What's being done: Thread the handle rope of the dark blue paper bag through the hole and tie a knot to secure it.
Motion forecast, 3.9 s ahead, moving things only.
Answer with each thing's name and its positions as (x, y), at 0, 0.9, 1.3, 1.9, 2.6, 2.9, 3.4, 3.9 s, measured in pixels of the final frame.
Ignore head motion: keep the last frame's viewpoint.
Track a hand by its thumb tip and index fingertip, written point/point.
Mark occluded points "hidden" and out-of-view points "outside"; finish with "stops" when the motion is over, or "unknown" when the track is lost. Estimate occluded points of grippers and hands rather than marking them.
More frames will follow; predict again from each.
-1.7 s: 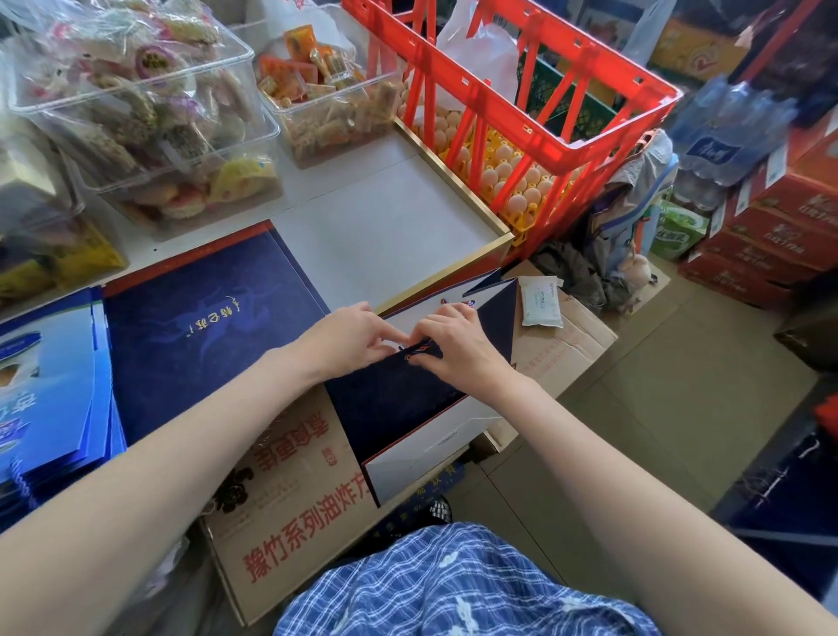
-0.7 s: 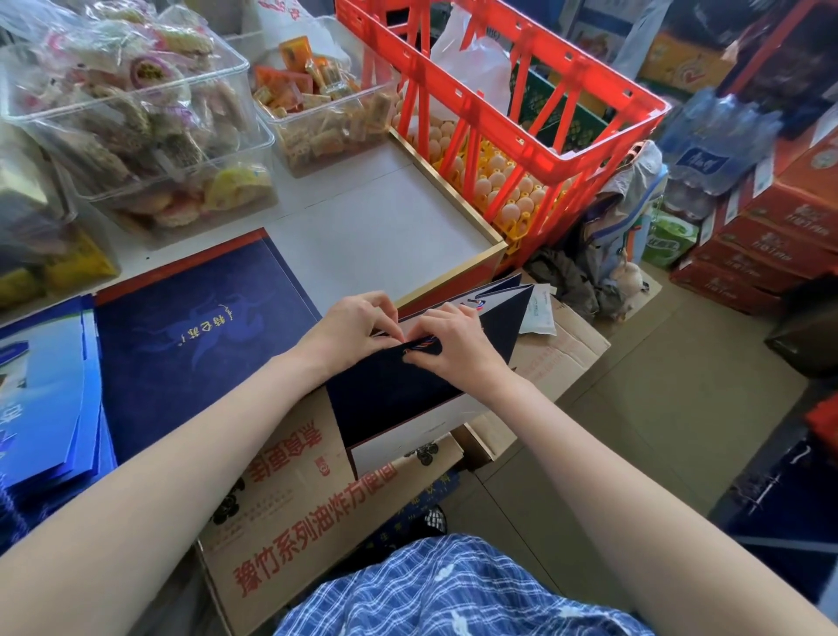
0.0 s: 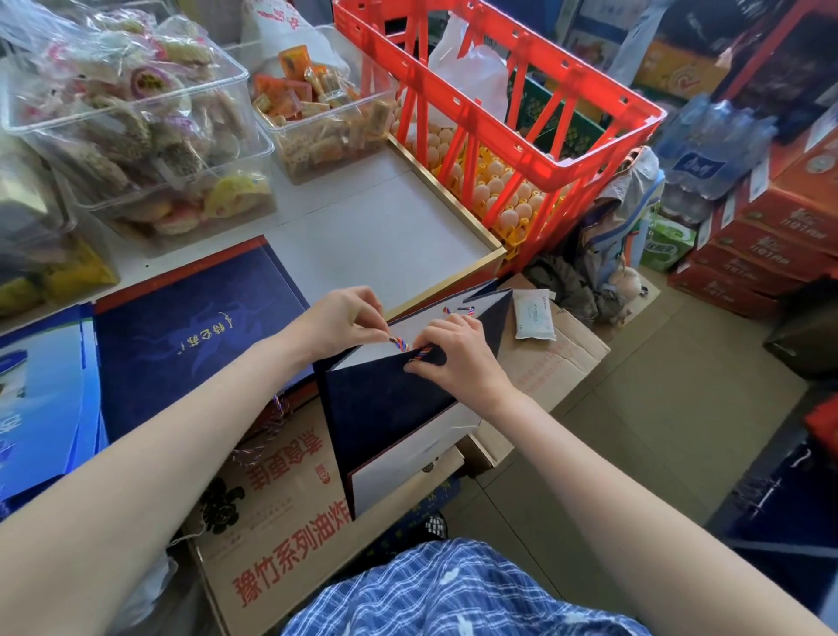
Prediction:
dark blue paper bag with rope handles: (406, 393) (406, 368) (406, 371) (409, 387) (422, 386) (416, 388) stops
left hand: (389, 337)/(390, 339) (365, 318)/(358, 313) (363, 339)/(356, 338) (360, 334)/(366, 340) (381, 332)/(374, 328) (379, 334)/(374, 328) (377, 324)/(375, 319) (378, 321)/(375, 323)
right hand: (404, 359)/(413, 351) (461, 292)/(463, 291) (457, 274)/(458, 303) (374, 330)/(380, 337) (387, 335)/(396, 321) (383, 325)/(380, 322) (394, 324)/(385, 323) (380, 333)/(383, 311)

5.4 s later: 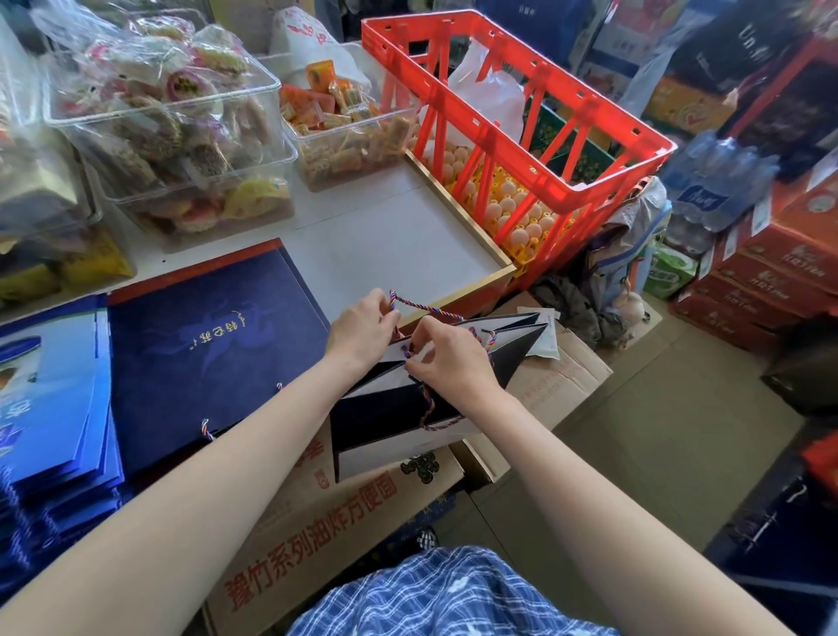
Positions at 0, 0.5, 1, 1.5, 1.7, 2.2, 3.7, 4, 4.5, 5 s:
dark blue paper bag with rope handles: (419, 393) (416, 378) (432, 364) (423, 369) (424, 369) (443, 366) (462, 383) (460, 382) (455, 381) (445, 381)
left hand: (394, 306)/(386, 314) (367, 299)/(367, 308) (427, 313)/(420, 274) (411, 325)/(425, 324) (411, 320)/(426, 318) (460, 310)/(459, 333) (454, 320)/(454, 320) (452, 318)/(453, 319) (447, 311)/(445, 318) (437, 300)/(434, 308)
right hand: (406, 356)/(414, 344) (427, 363)/(422, 336) (450, 337)/(460, 304) (450, 311)/(458, 306) (450, 305)/(450, 312) (470, 308)/(462, 304) (473, 320)/(460, 319) (463, 315)/(461, 309) (443, 326)/(440, 310) (438, 320)/(438, 303)

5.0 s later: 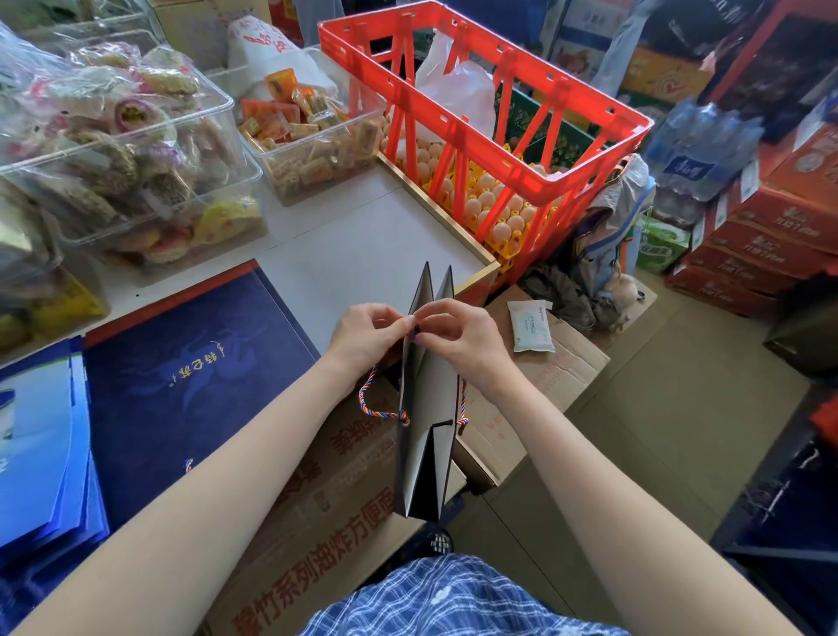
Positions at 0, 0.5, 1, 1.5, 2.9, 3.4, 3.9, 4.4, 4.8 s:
dark blue paper bag with rope handles: (428, 400) (434, 403) (450, 419) (443, 423) (439, 423) (438, 413) (423, 420) (446, 426) (441, 413)
left hand: (413, 315)/(410, 324) (412, 332)/(408, 334) (400, 334)/(419, 345) (419, 352)/(421, 350) (424, 359)/(397, 345) (368, 352)/(401, 349) (457, 352)/(454, 368) (476, 360)/(488, 376) (461, 346)/(464, 353)
right hand: (415, 337)/(413, 319) (417, 337)/(415, 325) (437, 351)/(440, 329) (426, 354)/(429, 318) (448, 357)/(435, 345) (480, 364)/(472, 364) (474, 351)/(469, 348) (487, 321)/(484, 324) (469, 348)/(471, 345)

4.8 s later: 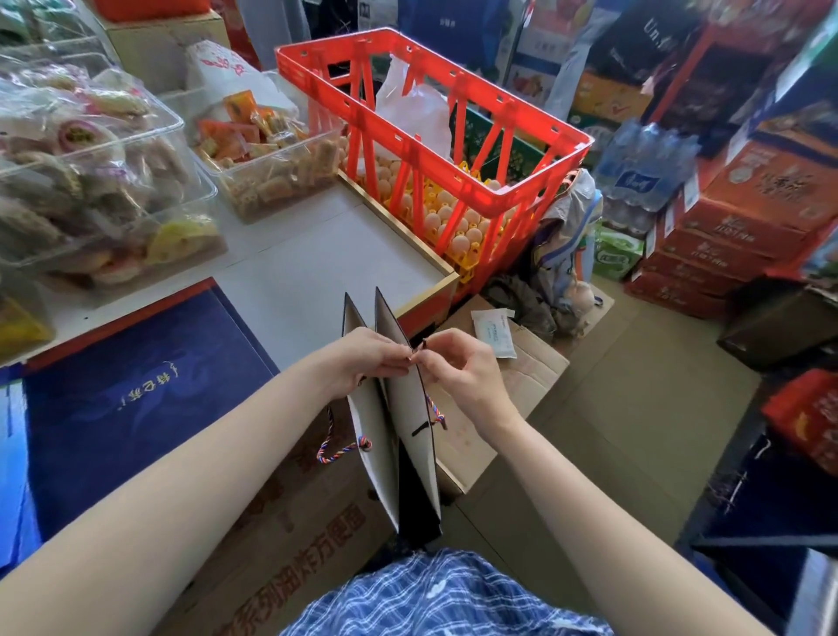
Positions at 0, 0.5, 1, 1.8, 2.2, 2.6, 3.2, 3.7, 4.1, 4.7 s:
dark blue paper bag with rope handles: (393, 420) (385, 426) (387, 411) (362, 422) (360, 415) (352, 423) (350, 422) (357, 420) stops
left hand: (412, 353)/(416, 360) (412, 353)/(407, 353) (409, 341)/(405, 344) (402, 350)/(406, 361) (390, 357)/(385, 353) (387, 356)/(383, 353) (379, 361)/(367, 353) (394, 364)/(397, 350) (394, 365)/(393, 352) (397, 364)/(400, 348)
right hand: (417, 353)/(418, 351) (419, 346)/(415, 348) (422, 343)/(415, 345) (409, 354)/(401, 350) (417, 352)/(419, 334) (393, 374)/(393, 368) (405, 355)/(416, 363) (399, 356)/(403, 355) (408, 350)/(408, 353) (401, 358)/(406, 360)

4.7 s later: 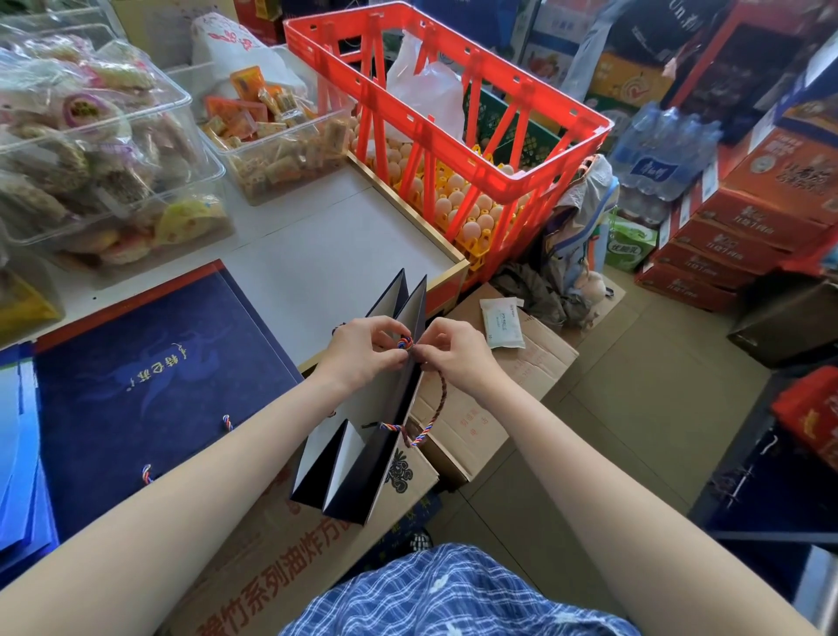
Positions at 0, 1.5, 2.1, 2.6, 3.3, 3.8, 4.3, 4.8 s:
dark blue paper bag with rope handles: (367, 409) (370, 390) (370, 403) (369, 401) (375, 394) (371, 397) (365, 401) (375, 398)
left hand: (408, 352)/(410, 336) (385, 418)/(395, 413) (390, 366)/(396, 370) (393, 374)/(401, 397) (408, 359)/(404, 364) (398, 366)/(394, 365) (392, 355)/(386, 391) (398, 380)/(400, 370)
right hand: (411, 346)/(416, 348) (432, 334)/(431, 326) (386, 378)/(392, 381) (403, 353)/(401, 356) (407, 356)/(410, 363) (402, 356)/(399, 351) (405, 363)/(402, 353) (411, 373)/(409, 370)

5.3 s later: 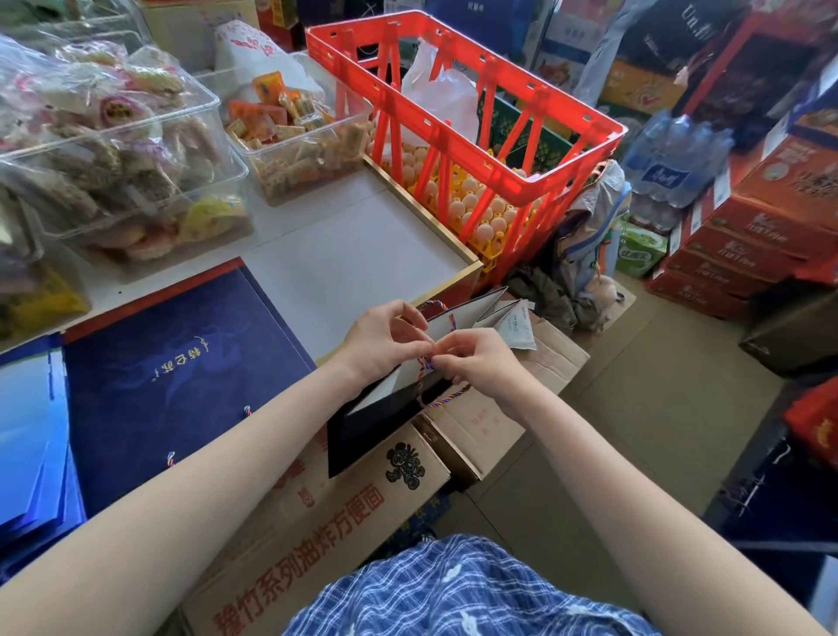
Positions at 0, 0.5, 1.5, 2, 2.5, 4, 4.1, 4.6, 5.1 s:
dark blue paper bag with rope handles: (409, 387) (406, 382) (388, 379) (402, 403) (415, 410) (426, 397) (429, 398) (441, 396) (457, 397)
left hand: (433, 348)/(425, 331) (420, 353)/(422, 350) (402, 351)/(399, 351) (415, 387)/(421, 368) (439, 409)/(440, 391) (393, 361)/(380, 338) (408, 368)/(393, 368) (426, 410)/(426, 409) (454, 394)/(443, 409)
right hand: (430, 358)/(427, 356) (430, 358)/(427, 354) (421, 375)/(425, 386) (434, 380)/(444, 373) (446, 396)/(444, 399) (461, 376)/(461, 381) (458, 377)/(457, 381) (460, 395)/(460, 398) (458, 345)/(454, 319)

